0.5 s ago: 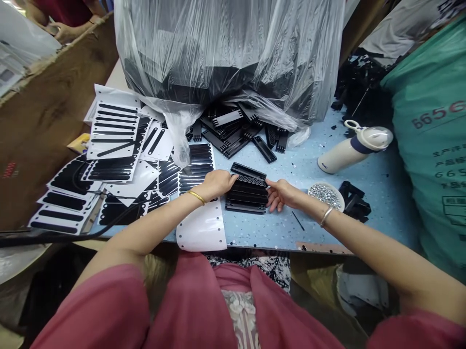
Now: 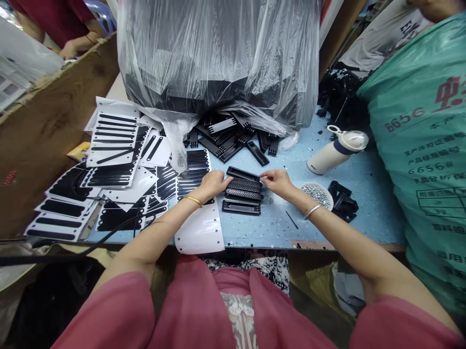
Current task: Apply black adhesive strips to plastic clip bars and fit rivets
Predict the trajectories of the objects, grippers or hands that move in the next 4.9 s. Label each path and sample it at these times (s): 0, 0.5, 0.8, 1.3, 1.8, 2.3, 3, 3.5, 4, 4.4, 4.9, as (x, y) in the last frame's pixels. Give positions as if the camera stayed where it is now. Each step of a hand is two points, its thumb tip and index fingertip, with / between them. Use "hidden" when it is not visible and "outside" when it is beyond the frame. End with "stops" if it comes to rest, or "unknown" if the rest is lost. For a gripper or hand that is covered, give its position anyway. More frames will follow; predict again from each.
stack of black plastic clip bars: (244, 190) (243, 189) (244, 188) (244, 188) (244, 188) (244, 188) (245, 202) stops
black plastic clip bar: (242, 207) (242, 207) (242, 207) (243, 208) (243, 211) (243, 203) (245, 216) (245, 219) hidden hidden hidden
white sheet of black adhesive strips: (197, 197) (197, 197) (197, 197) (197, 197) (197, 197) (197, 197) (197, 197) (197, 197) (197, 205) (201, 223) (203, 225)
left hand: (232, 177)/(224, 183) (230, 172)/(232, 170) (229, 173)/(227, 180) (228, 210)/(222, 210) (228, 206)/(223, 212) (225, 175)/(226, 169) (229, 185)/(235, 188) (226, 187)/(229, 181) (206, 254)/(202, 225) (190, 286)/(190, 272) (183, 268)/(185, 264)
right hand: (261, 179)/(259, 178) (246, 174)/(247, 177) (250, 173)/(249, 175) (256, 214)/(260, 209) (260, 208)/(263, 216) (279, 178)/(270, 182) (267, 180)/(258, 185) (269, 181)/(259, 185) (243, 219)/(239, 214) (199, 254)/(196, 241) (202, 262)/(198, 250)

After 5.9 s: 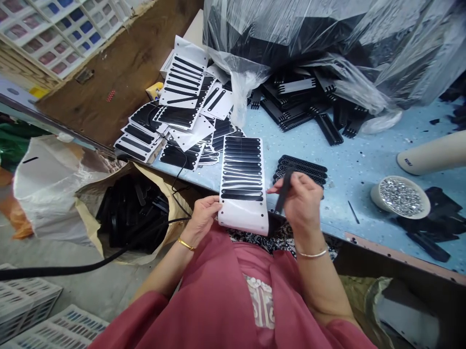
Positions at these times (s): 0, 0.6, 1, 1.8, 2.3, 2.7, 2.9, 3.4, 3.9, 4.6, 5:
black plastic clip bar: hidden hidden hidden (297, 191) (293, 194) (292, 192) (291, 192) stops
white sheet of black adhesive strips: (242, 183) (244, 169) stops
black adhesive strip: (284, 191) (292, 203) (301, 200) (317, 189) (295, 190) (293, 188) stops
left hand: (226, 205)/(227, 200) (284, 204)/(277, 203) (294, 193)/(285, 196) (277, 183)/(281, 178) (277, 190)/(280, 183) stops
right hand: (291, 176)/(285, 179) (289, 205)/(284, 199) (308, 207)/(307, 200) (327, 196)/(325, 193) (312, 199)/(310, 195) (306, 196)/(304, 190) (305, 195)/(302, 190) stops

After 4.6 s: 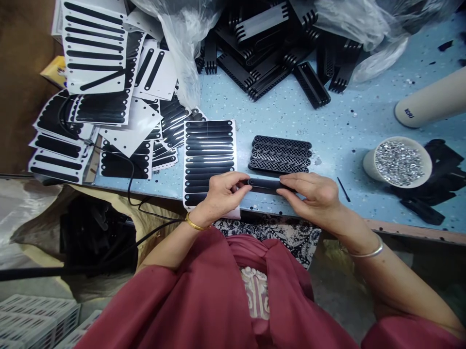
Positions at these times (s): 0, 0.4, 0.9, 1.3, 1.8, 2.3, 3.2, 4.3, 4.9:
black plastic clip bar: (264, 185) (264, 185) (265, 184) (267, 185) (268, 186) (267, 186) (283, 188) (278, 185) (278, 187)
black adhesive strip: (264, 183) (264, 183) (265, 182) (267, 183) (268, 184) (267, 184) (283, 186) (278, 184) (279, 186)
thin black pick tool: (344, 189) (344, 189) (344, 189) (344, 189) (344, 189) (344, 189) (346, 188) (320, 194) (314, 196)
left hand: (250, 186)/(251, 180) (250, 186)/(251, 181) (251, 185)/(257, 180) (250, 186)/(258, 184) (250, 186)/(259, 184) (250, 187)/(259, 185) (252, 189)/(262, 184) (303, 194)/(295, 192) (303, 194)/(296, 192)
right hand: (281, 187)/(277, 185) (281, 187)/(277, 185) (280, 187)/(277, 185) (281, 188)/(279, 183) (283, 190)/(279, 185) (282, 192)/(277, 186) (350, 197)/(348, 197) (334, 196)/(325, 199) (323, 200)/(313, 196)

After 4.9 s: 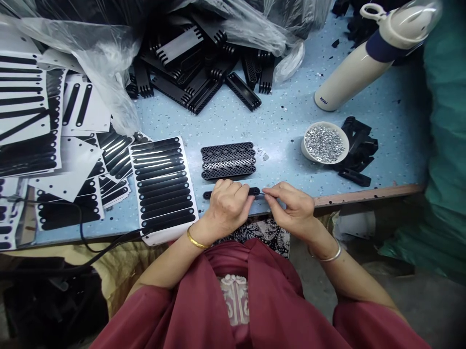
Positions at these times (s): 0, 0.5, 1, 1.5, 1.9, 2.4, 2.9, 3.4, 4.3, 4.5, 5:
thin black pick tool: (264, 193) (263, 194) (260, 194) (256, 193) (283, 185) (282, 174) stops
left hand: (252, 195)/(248, 194) (253, 195)/(249, 194) (252, 194)/(250, 193) (252, 194)/(250, 189) (252, 194)/(249, 189) (252, 194)/(249, 191) (241, 202)/(244, 191) (212, 203)/(220, 199) stops
right hand: (269, 196)/(259, 194) (271, 197)/(264, 204) (264, 199)/(257, 201) (260, 197)/(256, 199) (284, 193)/(277, 187) (278, 186)/(275, 187) (252, 189)/(259, 195) (252, 193)/(259, 198) (257, 190)/(266, 199) (257, 189)/(266, 198) (265, 186)/(269, 195)

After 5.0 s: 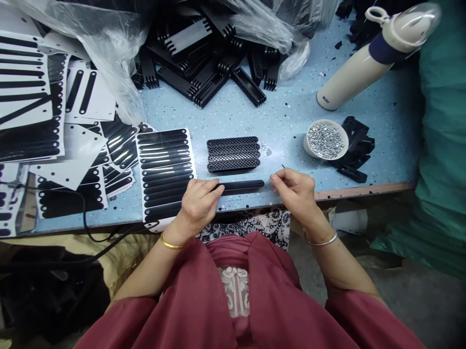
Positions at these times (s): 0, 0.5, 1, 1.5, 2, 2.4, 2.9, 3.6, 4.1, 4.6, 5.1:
black plastic clip bar: (238, 187) (240, 187) (236, 186) (238, 188) (235, 188) (233, 190) (231, 192) (223, 192) (221, 191) (232, 191) (233, 192)
black adhesive strip: (238, 185) (240, 185) (236, 184) (238, 186) (235, 186) (233, 187) (231, 189) (223, 189) (221, 188) (232, 188) (233, 190)
left hand: (217, 192)/(227, 190) (220, 192)/(229, 186) (219, 191)/(225, 183) (219, 191)/(224, 184) (218, 191)/(223, 185) (218, 192)/(222, 185) (212, 194)/(215, 175) (209, 185)/(214, 174) (211, 184)/(216, 174) (210, 183)/(216, 176) (210, 184)/(217, 178)
right hand: (270, 178)/(273, 187) (275, 186)/(276, 180) (252, 182)/(257, 183) (254, 170)/(260, 181) (243, 181)/(255, 185) (243, 177)/(249, 182) (250, 174)/(255, 186) (235, 179)/(241, 191) (225, 182)/(236, 189) (269, 178)/(265, 178) (257, 182)/(259, 191)

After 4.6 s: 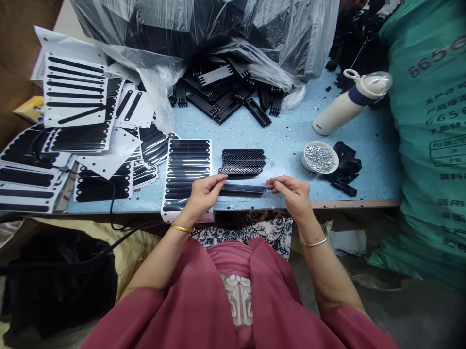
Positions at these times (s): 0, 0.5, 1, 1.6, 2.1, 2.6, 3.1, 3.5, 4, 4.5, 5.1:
white sheet of black adhesive strips: (188, 179) (188, 179) (192, 186) (196, 193) (194, 199) (189, 189) (187, 185) (186, 180) stops
black adhesive strip: hidden hidden hidden (183, 215) (182, 212) (190, 190) (248, 175) (238, 175) (244, 175) (255, 183) (247, 175)
left hand: (224, 182)/(229, 177) (224, 183)/(230, 179) (169, 200)/(172, 203) (169, 224)/(171, 219) (172, 218)/(174, 211) (168, 218)/(170, 211) (174, 207)/(166, 200) (235, 176)/(231, 182) (229, 172)/(226, 176) (224, 177)/(227, 170) (223, 180)/(227, 172)
right hand: (274, 181)/(270, 183) (263, 185)/(265, 193) (235, 211)/(229, 207) (193, 218)/(187, 217) (185, 214)/(180, 211) (186, 184)/(187, 187) (250, 180)/(249, 174) (242, 186)/(241, 177) (256, 179)/(252, 176) (262, 186)/(260, 185) (261, 177)/(258, 175)

